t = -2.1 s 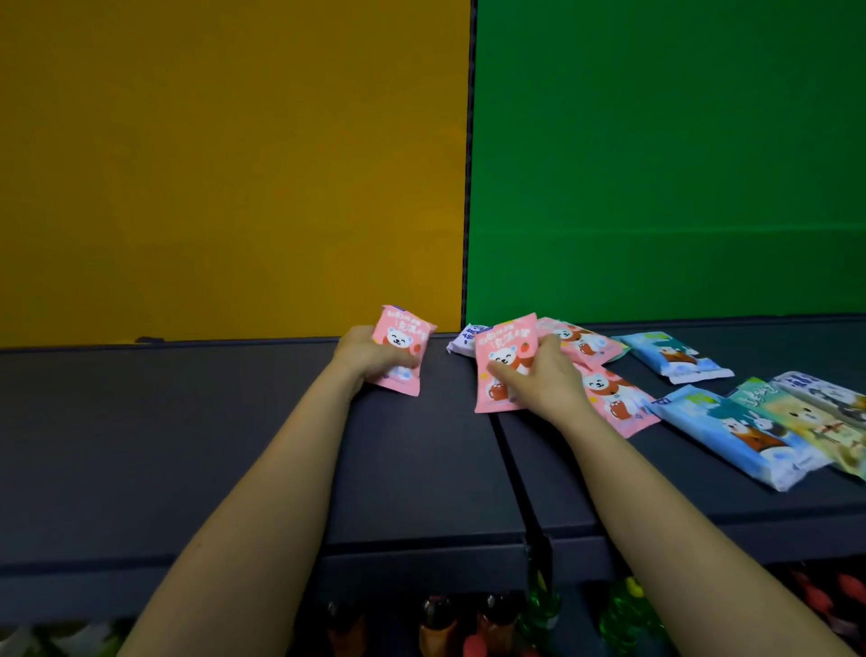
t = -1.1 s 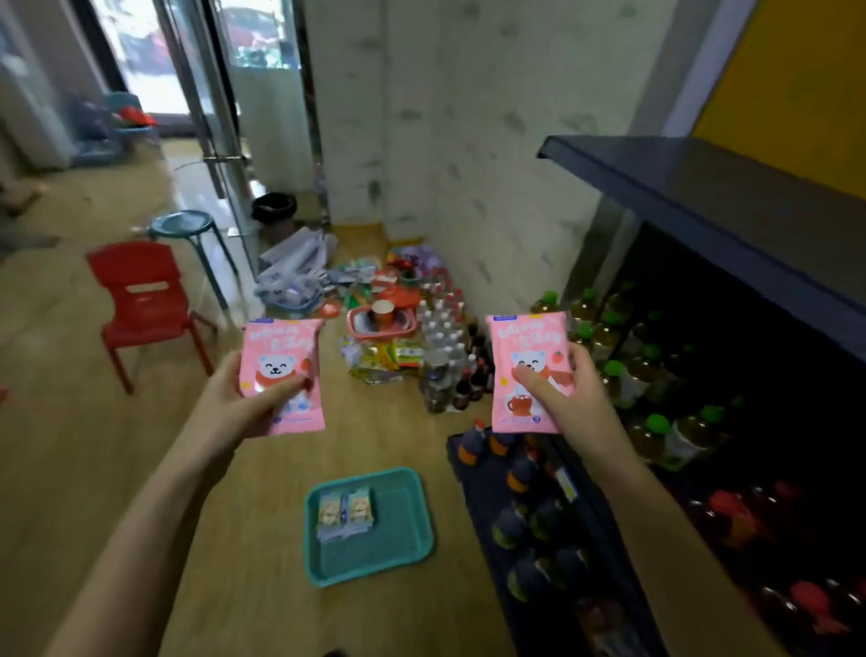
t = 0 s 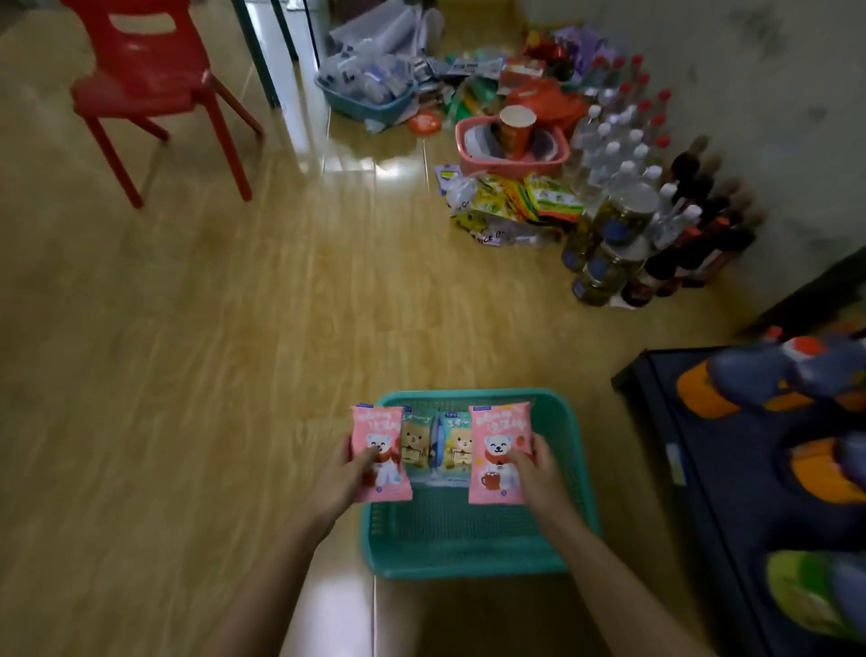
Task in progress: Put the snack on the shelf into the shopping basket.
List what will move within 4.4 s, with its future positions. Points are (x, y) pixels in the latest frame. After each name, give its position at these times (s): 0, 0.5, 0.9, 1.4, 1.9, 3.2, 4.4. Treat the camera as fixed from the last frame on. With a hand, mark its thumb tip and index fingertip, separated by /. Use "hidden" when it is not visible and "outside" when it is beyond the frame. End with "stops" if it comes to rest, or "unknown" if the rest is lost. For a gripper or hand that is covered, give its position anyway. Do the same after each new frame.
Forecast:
pink polar bear snack packet: (380, 452) (415, 437) (420, 439) stops
pink polar bear snack packet: (499, 452) (468, 435) (461, 442) stops
left hand: (377, 444)/(375, 433) (412, 432)/(398, 434) (414, 415)/(401, 395) unknown
right hand: (506, 447)/(502, 435) (471, 436)/(477, 426) (475, 429)/(494, 410) unknown

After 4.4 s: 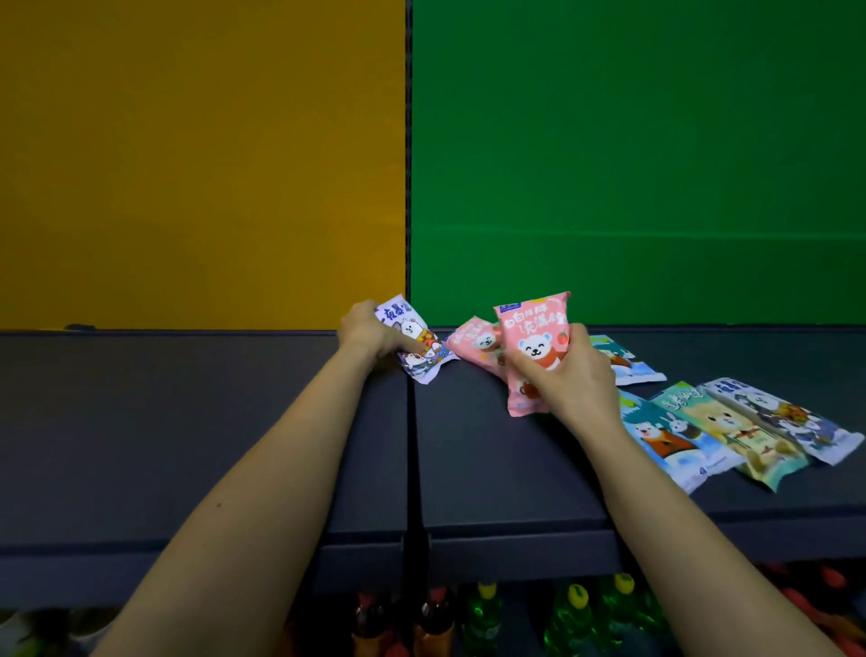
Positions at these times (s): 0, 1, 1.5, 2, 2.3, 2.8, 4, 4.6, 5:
white and purple cartoon snack packet: (414, 339) hidden hidden hidden outside outside hidden hidden hidden
pink polar bear snack packet: (536, 352) hidden hidden outside outside outside hidden hidden hidden

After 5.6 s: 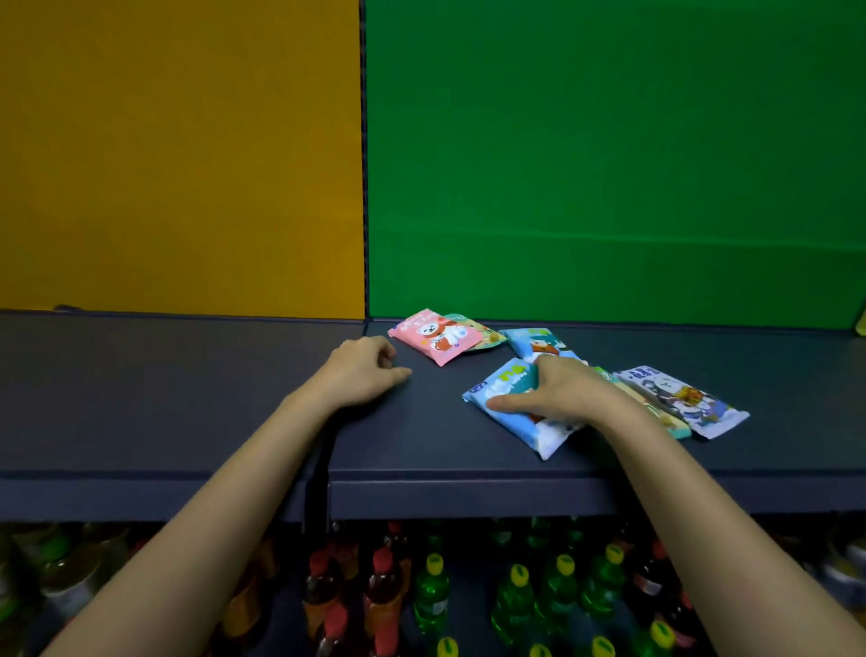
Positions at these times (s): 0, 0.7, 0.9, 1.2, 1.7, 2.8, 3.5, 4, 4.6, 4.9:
pink polar bear snack packet: (436, 335) (419, 320) (364, 299) outside hidden outside outside outside stops
blue cartoon snack packet: (521, 406) (526, 366) (491, 362) (228, 372) hidden outside outside outside stops
left hand: (411, 368)/(394, 358) (437, 324)/(415, 322) (378, 302)/(360, 292) outside unknown
right hand: (488, 394)/(537, 396) (524, 345)/(531, 330) (486, 347)/(490, 323) (220, 347)/(234, 311) unknown

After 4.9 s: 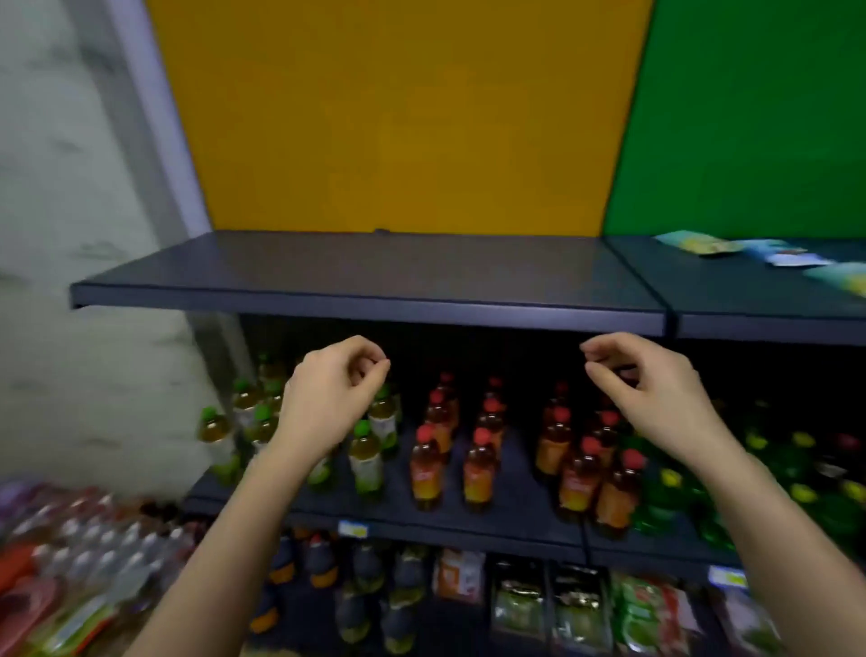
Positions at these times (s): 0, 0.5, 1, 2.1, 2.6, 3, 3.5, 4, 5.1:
green and yellow bear snack packet: (698, 242) (698, 242) (698, 242) (706, 237) (506, 288) outside outside outside outside
green and yellow bear snack packet: (844, 278) (844, 278) (839, 277) (852, 261) (634, 268) (324, 496) outside outside outside
left hand: (385, 360)/(388, 363) (728, 282)/(723, 290) (745, 272)/(725, 269) (725, 247)/(707, 241) (532, 288)/(522, 277) outside outside outside outside
right hand: (587, 365)/(578, 350) outside (841, 285)/outside (840, 246)/outside (629, 262)/(628, 251) (291, 523)/(309, 472) outside outside outside

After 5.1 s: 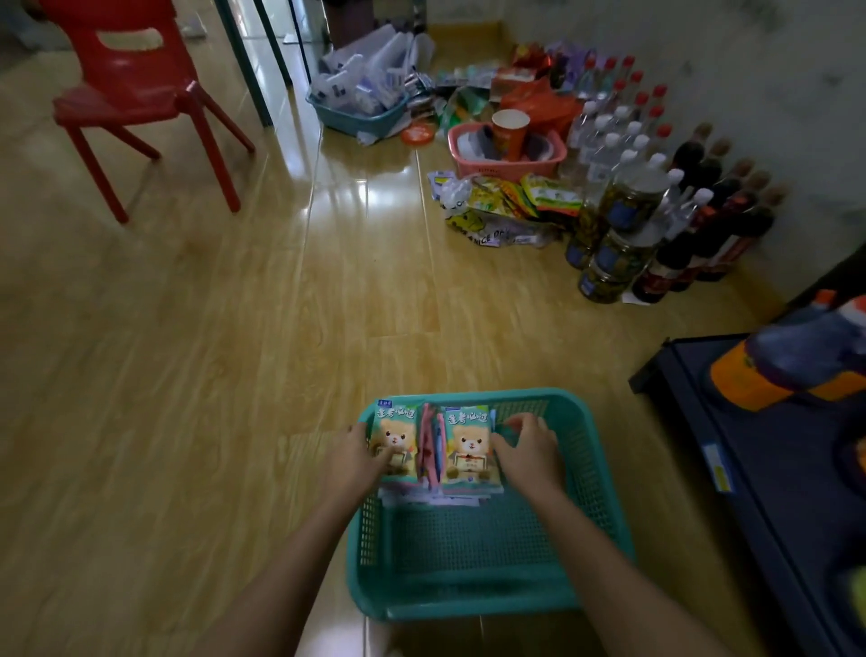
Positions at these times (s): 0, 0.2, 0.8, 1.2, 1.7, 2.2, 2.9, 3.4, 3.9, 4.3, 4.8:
left hand: (395, 438)/(372, 425) (356, 373)/(346, 361) unknown
right hand: (494, 429)/(507, 422) (583, 370)/(580, 361) unknown

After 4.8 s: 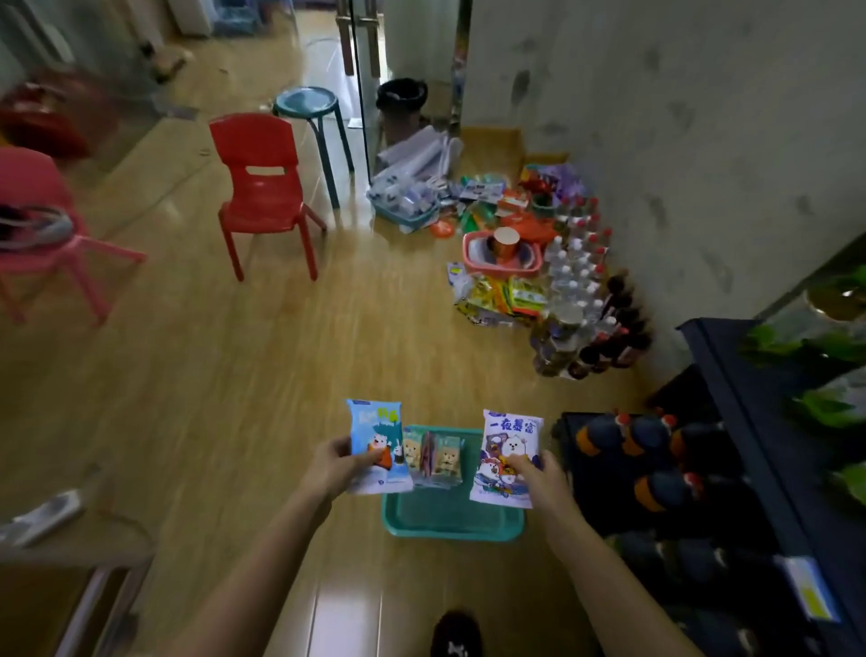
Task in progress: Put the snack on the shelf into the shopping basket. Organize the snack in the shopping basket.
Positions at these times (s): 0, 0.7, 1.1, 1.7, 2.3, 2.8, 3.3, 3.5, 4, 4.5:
blue cartoon snack packet: (379, 446) (410, 450) (417, 448) (410, 444) (409, 445) (413, 446) (418, 471) (422, 495) (425, 506) (470, 510)
white and purple cartoon snack packet: (506, 459) (450, 459) (445, 454) (445, 455) (448, 455) (445, 455) (470, 453) (485, 470) (481, 474) (478, 477)
left hand: (381, 458)/(380, 454) (411, 455)/(403, 454) (416, 446)/(406, 449) (408, 445)/(395, 442) (407, 447)/(393, 438) (418, 450)/(404, 448) (420, 475)/(422, 473) (420, 492)/(426, 489) (420, 504)/(427, 505) (466, 511)/(468, 513)
right hand: (508, 458)/(510, 452) (453, 462)/(463, 457) (448, 452)/(457, 450) (449, 453)/(458, 455) (463, 452)/(469, 454) (444, 456)/(454, 455) (477, 455)/(472, 457) (494, 470)/(491, 473) (491, 483)/(496, 478) (501, 470)/(496, 465)

